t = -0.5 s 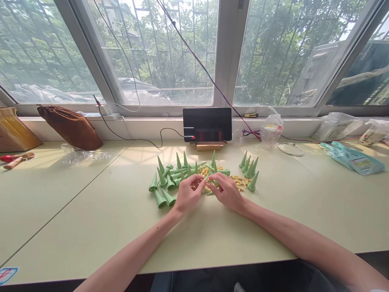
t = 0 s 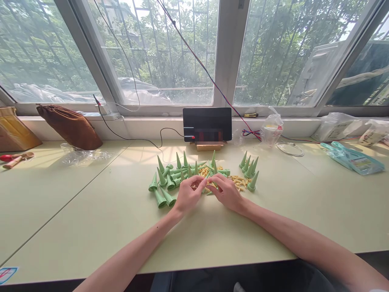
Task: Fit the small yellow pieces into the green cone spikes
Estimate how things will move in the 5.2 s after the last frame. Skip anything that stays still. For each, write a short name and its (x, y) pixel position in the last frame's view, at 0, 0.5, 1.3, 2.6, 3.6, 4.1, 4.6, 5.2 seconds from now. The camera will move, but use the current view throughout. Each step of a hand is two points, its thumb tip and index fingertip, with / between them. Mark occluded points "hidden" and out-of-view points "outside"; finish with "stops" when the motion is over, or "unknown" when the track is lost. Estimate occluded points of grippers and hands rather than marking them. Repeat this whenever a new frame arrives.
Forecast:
green cone spike: (205, 179) (204, 183) (204, 184) (201, 183) (201, 173) (199, 167) (197, 166) (200, 168)
left hand: (207, 181)/(210, 184) (204, 178)/(204, 181) (201, 179)/(203, 180) (203, 184)/(201, 180) (204, 177)/(202, 176) (204, 175)/(202, 178) (203, 175)/(200, 177) (205, 178)/(203, 180)
right hand: (208, 186)/(207, 184) (211, 182)/(211, 184) (215, 177)/(215, 180) (216, 178)/(215, 180) (216, 178)/(216, 180) (216, 180)/(215, 181) (216, 180)/(216, 183) (214, 180)/(213, 181)

